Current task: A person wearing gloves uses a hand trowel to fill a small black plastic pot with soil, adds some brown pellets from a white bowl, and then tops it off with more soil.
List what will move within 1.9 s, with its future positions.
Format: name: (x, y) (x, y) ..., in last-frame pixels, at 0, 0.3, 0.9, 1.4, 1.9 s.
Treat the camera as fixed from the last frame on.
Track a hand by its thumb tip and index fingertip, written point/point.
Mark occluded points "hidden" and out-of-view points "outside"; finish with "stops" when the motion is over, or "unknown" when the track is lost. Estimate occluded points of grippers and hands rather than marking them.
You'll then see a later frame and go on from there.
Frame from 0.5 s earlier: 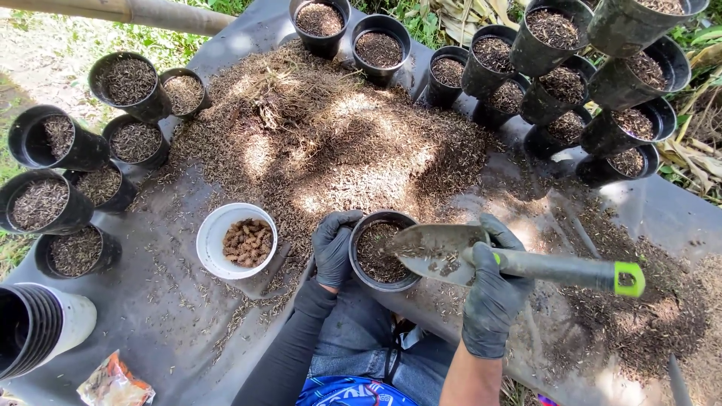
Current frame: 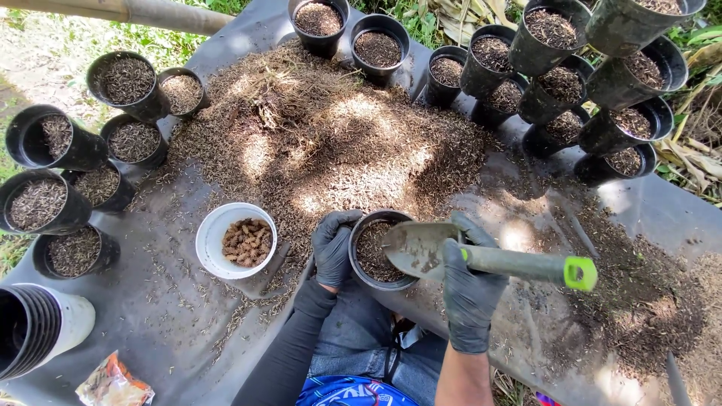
metal hand trowel with green-tipped handle: (472, 256) (479, 262) (478, 259) (556, 249) (494, 231)
right hand: (449, 240)/(465, 217) (451, 243)/(465, 220) (451, 240)/(469, 220) (541, 222)/(560, 206) (490, 214)/(487, 214)

